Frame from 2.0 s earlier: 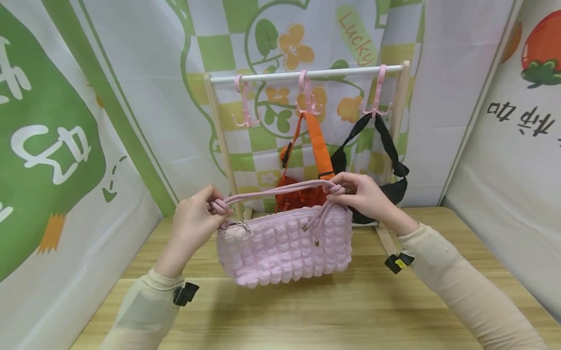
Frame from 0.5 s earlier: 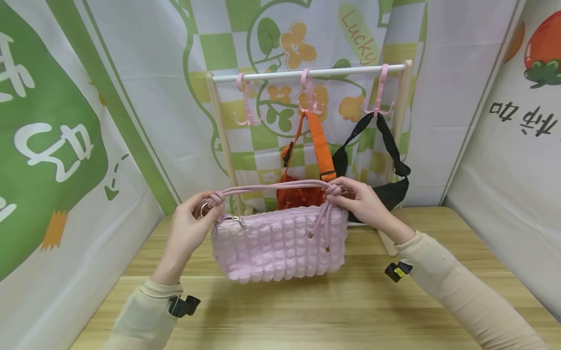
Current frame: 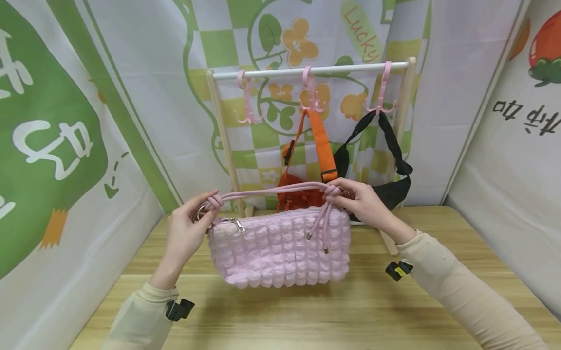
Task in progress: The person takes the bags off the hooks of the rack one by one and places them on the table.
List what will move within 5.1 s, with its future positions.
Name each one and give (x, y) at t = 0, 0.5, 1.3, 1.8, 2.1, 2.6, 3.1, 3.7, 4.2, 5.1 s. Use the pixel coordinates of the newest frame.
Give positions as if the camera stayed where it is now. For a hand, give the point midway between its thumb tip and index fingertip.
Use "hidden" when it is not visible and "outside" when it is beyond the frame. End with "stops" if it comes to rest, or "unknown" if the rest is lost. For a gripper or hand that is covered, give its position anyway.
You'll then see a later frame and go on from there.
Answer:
pink quilted handbag: (280, 248) (276, 258) (263, 268) (257, 274) (247, 277) (241, 281) (242, 282) (244, 290) (240, 295) (237, 298)
left hand: (212, 200) (210, 207) (199, 219) (193, 224) (185, 226) (182, 227) (186, 228) (192, 236) (193, 239) (194, 244)
right hand: (319, 194) (313, 201) (299, 213) (290, 217) (283, 220) (276, 221) (275, 224) (278, 231) (276, 238) (275, 243)

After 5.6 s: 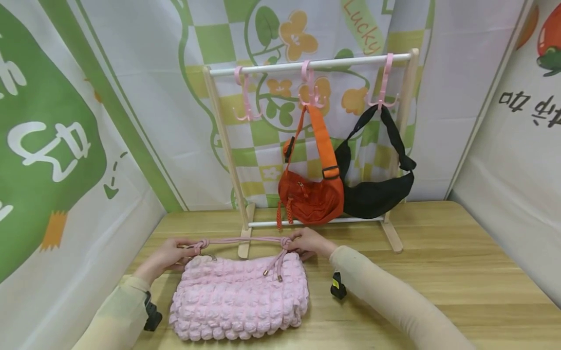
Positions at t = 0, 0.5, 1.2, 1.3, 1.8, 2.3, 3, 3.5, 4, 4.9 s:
left hand: (196, 244) (195, 245) (195, 251) (194, 251) (194, 253) (191, 252) (196, 230) (206, 210) (216, 196) (228, 171)
right hand: (278, 244) (277, 248) (278, 252) (278, 252) (280, 250) (284, 246) (295, 235) (305, 228) (318, 217) (334, 191)

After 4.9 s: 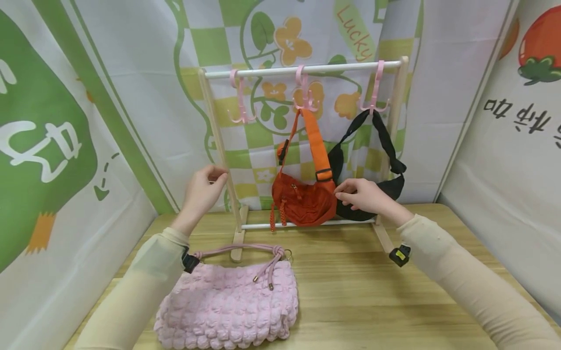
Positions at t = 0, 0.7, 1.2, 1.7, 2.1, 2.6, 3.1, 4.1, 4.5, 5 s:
left hand: (222, 173) (231, 160) (238, 154) (247, 144) (253, 141) (255, 131) (261, 122) (267, 107) (269, 105) (273, 95)
right hand: (327, 194) (333, 177) (334, 171) (333, 169) (334, 168) (333, 165) (333, 163) (331, 161) unknown

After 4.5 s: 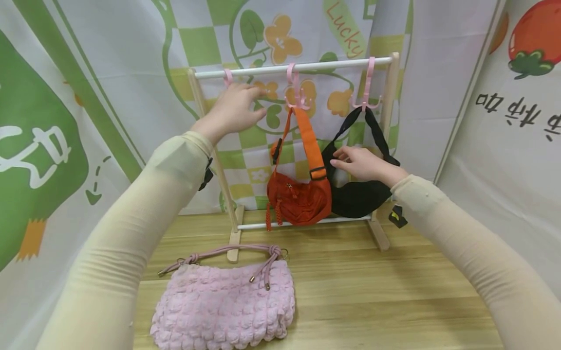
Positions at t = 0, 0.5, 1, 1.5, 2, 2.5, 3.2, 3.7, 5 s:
left hand: (260, 104) (264, 94) (271, 83) (279, 78) stops

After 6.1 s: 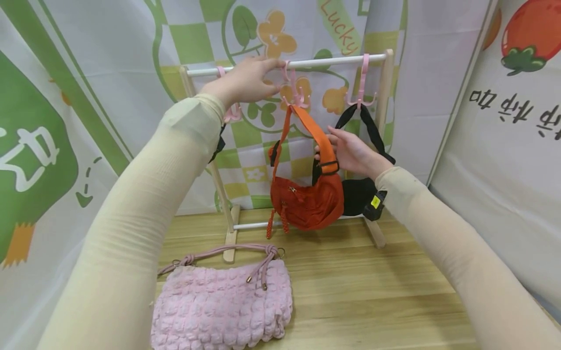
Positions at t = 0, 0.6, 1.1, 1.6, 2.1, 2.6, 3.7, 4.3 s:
orange waist bag: (308, 202) (309, 202) (310, 199) (311, 198) (312, 196) (313, 193) (316, 185) (317, 180)
right hand: (314, 134) (314, 133) (317, 129) (317, 125) (316, 122) (316, 113) (310, 91) (312, 83)

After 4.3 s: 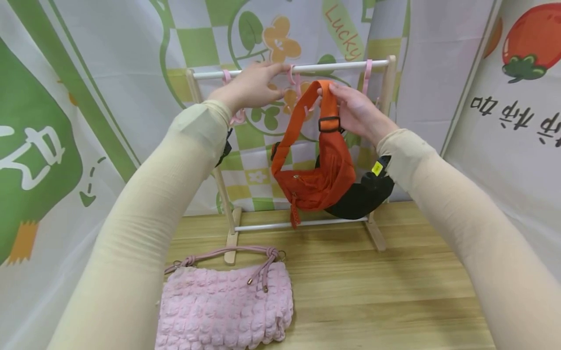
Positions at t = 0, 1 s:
right hand: (316, 87) (321, 68)

